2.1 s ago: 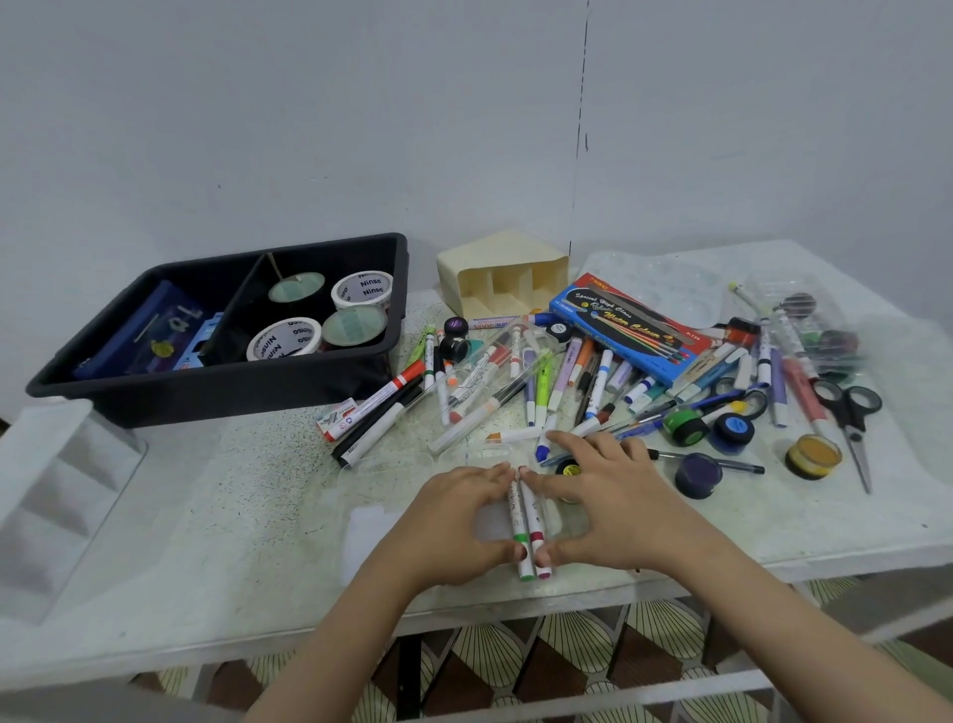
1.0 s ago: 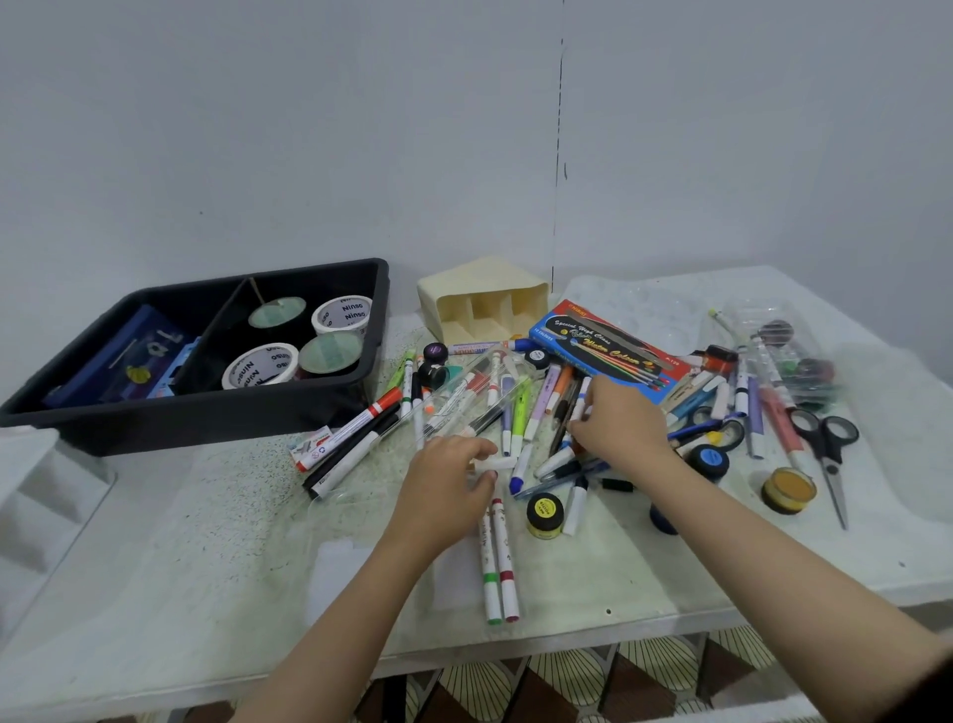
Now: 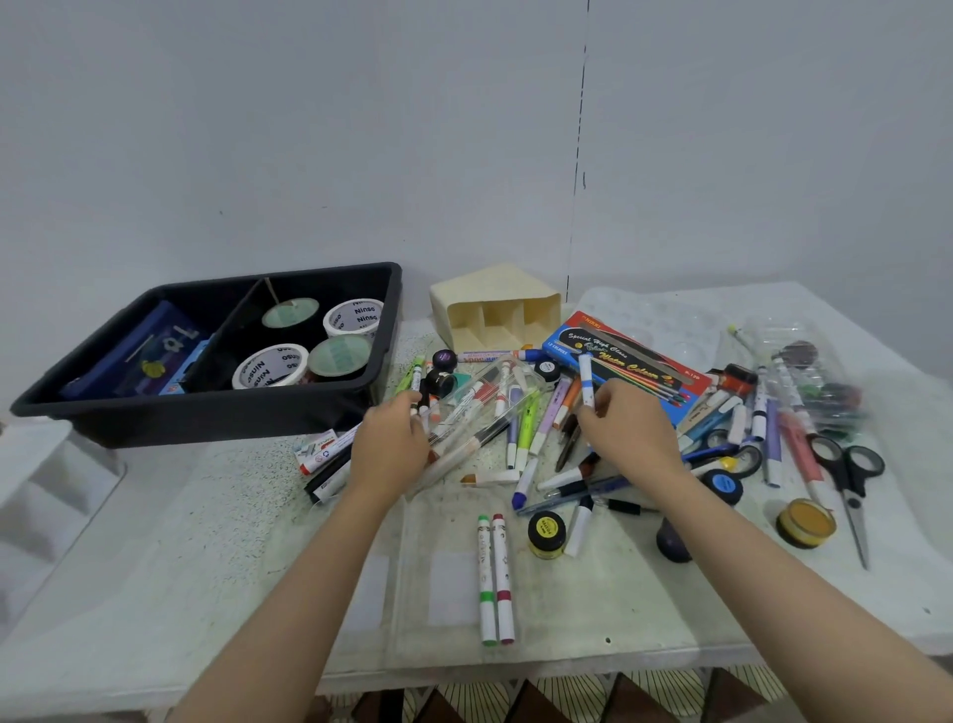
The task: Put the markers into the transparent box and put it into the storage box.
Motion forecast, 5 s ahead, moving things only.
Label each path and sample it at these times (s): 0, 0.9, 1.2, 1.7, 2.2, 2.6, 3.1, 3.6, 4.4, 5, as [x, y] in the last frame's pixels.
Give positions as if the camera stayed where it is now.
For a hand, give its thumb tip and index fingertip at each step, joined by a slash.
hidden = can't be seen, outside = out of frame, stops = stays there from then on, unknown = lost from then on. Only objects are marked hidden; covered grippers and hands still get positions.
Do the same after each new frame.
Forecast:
white marker with blue band: [587, 386] [573, 415] [574, 419] [579, 414] [581, 409] [597, 401] [599, 408] [566, 454] [473, 596] [474, 598]
white marker with red band: [502, 389] [502, 389] [502, 389] [502, 389] [502, 389] [512, 375] [512, 376] [495, 361] [440, 559] [439, 558]
left hand: [413, 411]/[418, 392] [425, 402]/[439, 402] [453, 404]/[449, 407] [459, 393]/[461, 388] [497, 379]/[503, 387] [507, 373]/[502, 374] [515, 375]/[501, 377] [493, 361]/[491, 346] [443, 559]/[451, 491] [444, 555]/[448, 493]
right hand: [581, 400]/[593, 412] [575, 433]/[580, 434] [573, 432]/[579, 431] [577, 431]/[581, 429] [579, 430]/[583, 430] [591, 421]/[592, 406] [595, 426]/[594, 408] [566, 442]/[591, 420] [443, 572]/[457, 492] [448, 623]/[458, 514]

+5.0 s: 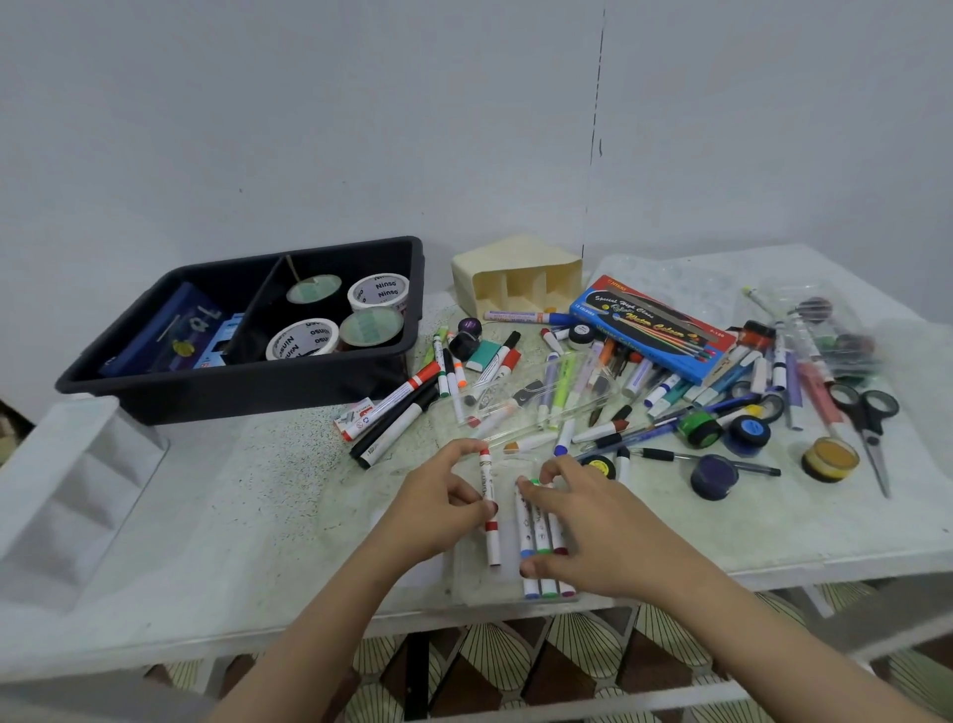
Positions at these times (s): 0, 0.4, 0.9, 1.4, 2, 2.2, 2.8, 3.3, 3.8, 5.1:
white marker with crimson band: [558, 540] [558, 540] [558, 538] [557, 538] [557, 536] [558, 535] [549, 518] [547, 521] [556, 541] [556, 541]
white marker with red band: [490, 505] [508, 538] [510, 538] [511, 539] [509, 539] [509, 537] [503, 523] stops
white marker with dark green band: [441, 365] [441, 365] [441, 365] [441, 365] [441, 365] [441, 365] [441, 365] [441, 365] hidden [425, 286]
left hand: [495, 502]/[496, 445] [520, 528]/[511, 460] [528, 558]/[515, 463] [526, 558]/[515, 459] [526, 579]/[513, 461] [525, 578]/[512, 459] [518, 561]/[502, 449] [513, 519]/[504, 456] [453, 353]/[433, 330] [423, 271]/[429, 254]
right hand: [508, 559]/[505, 464] [510, 559]/[505, 467] [525, 569]/[509, 467] [529, 581]/[518, 472] [546, 576]/[530, 473] [546, 575]/[533, 468] [542, 550]/[527, 471] [540, 536]/[522, 466] [552, 400]/[535, 375] [469, 349]/[460, 344]

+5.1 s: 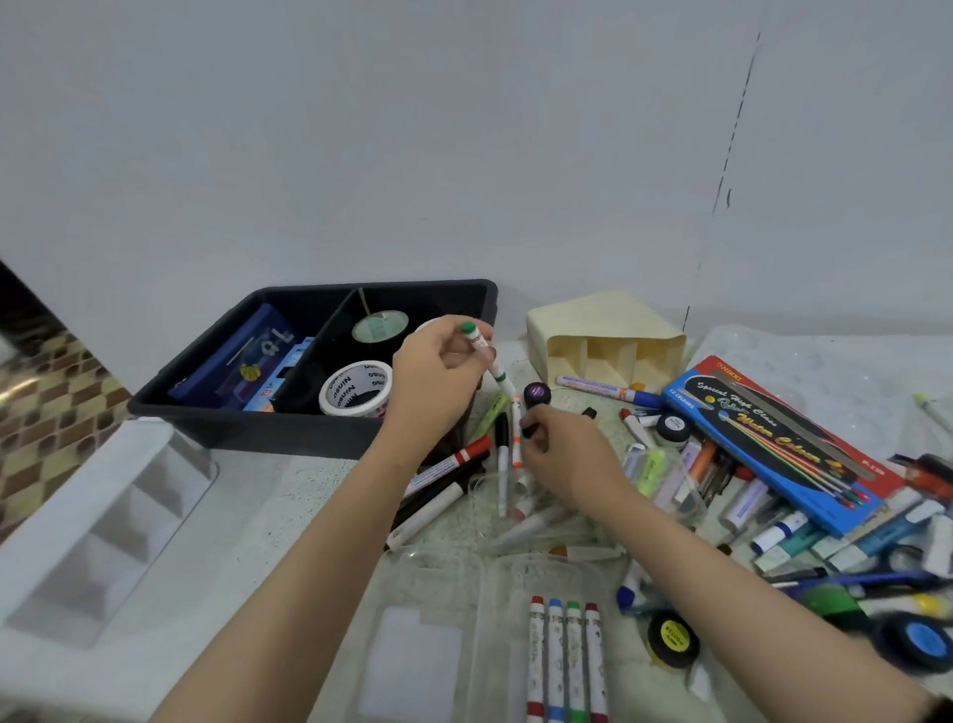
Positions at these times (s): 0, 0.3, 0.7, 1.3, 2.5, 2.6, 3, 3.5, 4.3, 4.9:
white marker with dark green band: [487, 356] [441, 400] [418, 467] [484, 661] [495, 688] [495, 688] [494, 688] stops
white marker with orange band: [517, 432] [513, 410] [524, 404] [588, 543] [522, 664] [522, 665] [521, 665] [519, 671] [516, 680] [528, 683]
left hand: [484, 346]/[493, 329] [434, 390]/[435, 371] [411, 445]/[397, 404] [491, 621]/[497, 576] outside/[509, 577] outside/[510, 576] outside/[513, 579] [503, 716]/[514, 579] outside/[513, 578] outside/[515, 577]
right hand: [529, 432]/[521, 422] [516, 432]/[519, 418] [541, 430]/[533, 438] [565, 576]/[572, 594] [490, 706]/[498, 580] [492, 707]/[495, 586] [493, 713]/[499, 598] [493, 710]/[496, 587] outside/[520, 607] [535, 711]/[521, 603]

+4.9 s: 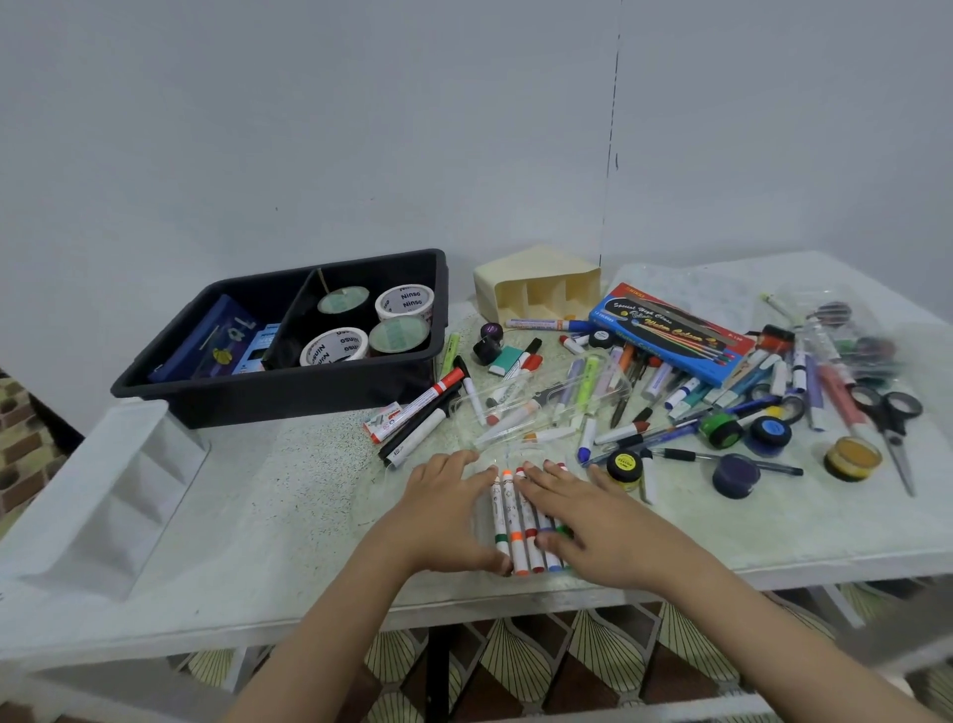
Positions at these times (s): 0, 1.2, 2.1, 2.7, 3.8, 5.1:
white marker with pink band: hidden hidden hidden [706, 357] [820, 320] [494, 495]
white marker with dark purple band: [682, 394] [682, 394] [682, 394] [682, 394] [712, 367] [454, 506]
blue and red watercolor box: [672, 332] [672, 332] [629, 337] [583, 341] stops
left hand: [513, 557]/[501, 454] [576, 428]/[569, 383] [555, 398]/[554, 357] [594, 377]/[591, 357] [704, 368]/[690, 368] [457, 507]/[453, 452]
right hand: [532, 529]/[510, 464] [681, 383]/[678, 349] [691, 347]/[653, 316] [701, 348]/[684, 340] [821, 306]/[839, 312] [484, 495]/[481, 429]

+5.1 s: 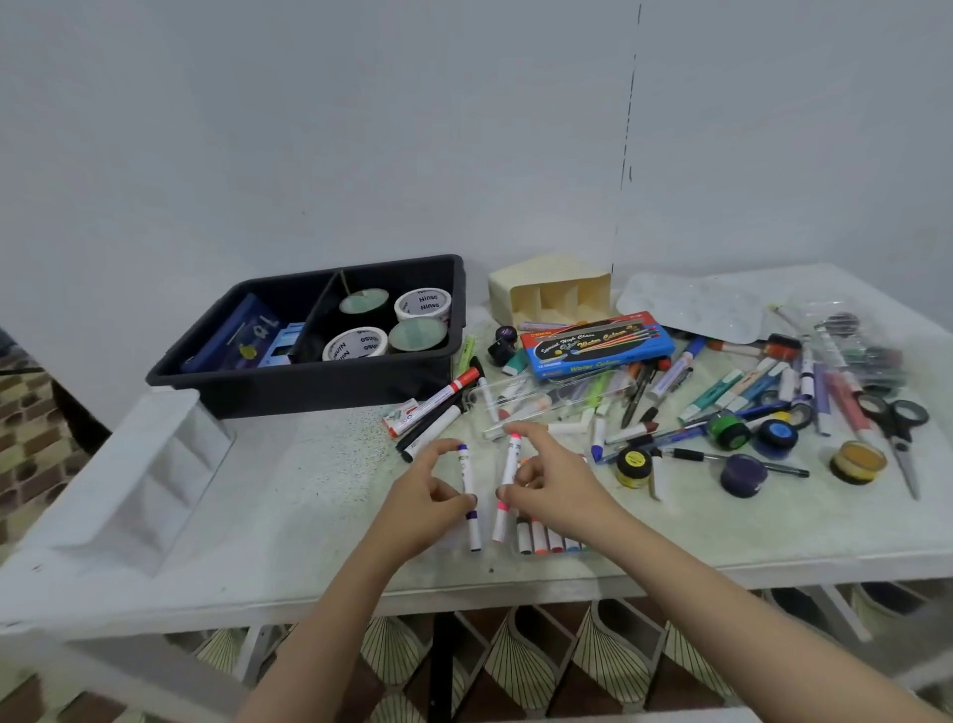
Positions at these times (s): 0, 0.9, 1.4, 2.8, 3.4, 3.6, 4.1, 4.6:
white marker with pink band: [508, 486] [491, 511] stops
left hand: [472, 497]/[469, 445] [471, 503]/[464, 446] [482, 508]/[477, 456] [477, 535]/[484, 469] [657, 457]/[664, 430] [713, 468]/[697, 436] [715, 419]/[709, 407] [767, 370]/[777, 348]
right hand: [498, 485]/[497, 423] [477, 505]/[479, 451] [479, 509]/[479, 450] [483, 537]/[484, 465] [758, 444]/[738, 417] [836, 414]/[814, 397] [821, 392]/[783, 369] [823, 382]/[811, 369]

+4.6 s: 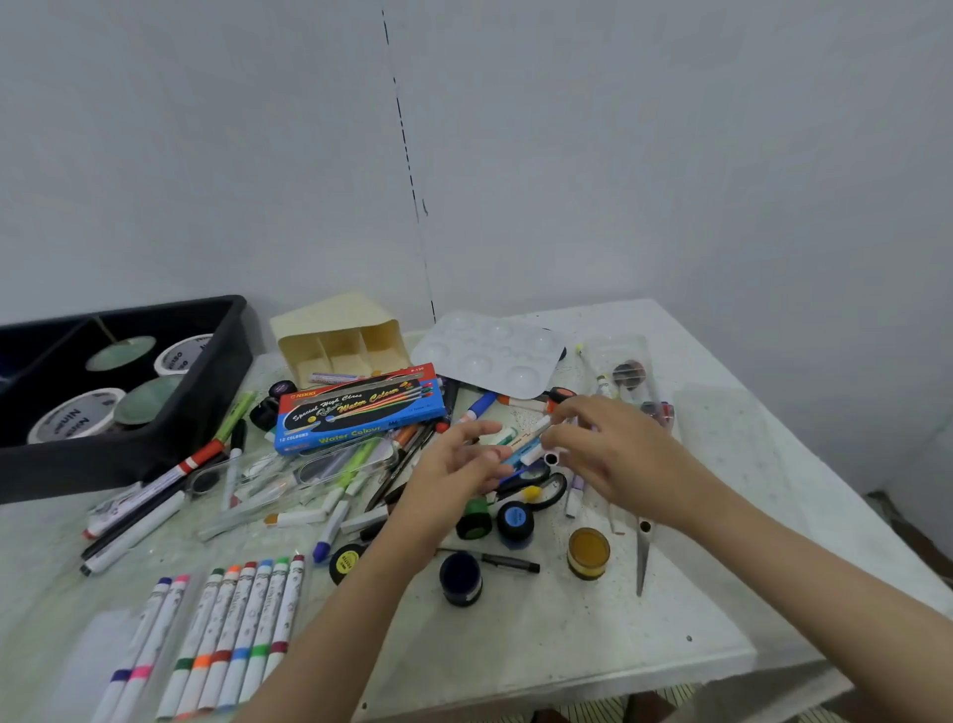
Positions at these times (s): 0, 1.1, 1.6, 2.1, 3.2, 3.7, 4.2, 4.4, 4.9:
white marker with black band: [555, 452] [479, 464] [473, 474] [465, 473] [239, 540] [82, 640] [65, 666] stops
white marker with gray band: hidden [619, 439] [605, 403] [604, 402] [458, 518] [179, 652] [89, 654] [93, 660] [115, 657]
clear plastic packaging tray: [625, 374] [555, 363] [542, 401] stops
left hand: [493, 451]/[504, 424] [475, 453]/[481, 417] [468, 461]/[474, 426] [462, 462]/[467, 428] [235, 539]/[237, 466] [79, 626]/[95, 553] [67, 661]/[84, 583] stops
right hand: [560, 459]/[546, 445] [596, 403]/[574, 341] [618, 400]/[619, 384] [610, 404]/[619, 379] [445, 535]/[469, 453] [158, 669]/[205, 560] [69, 668]/[114, 561] [63, 669]/[115, 555] [74, 665]/[127, 560]

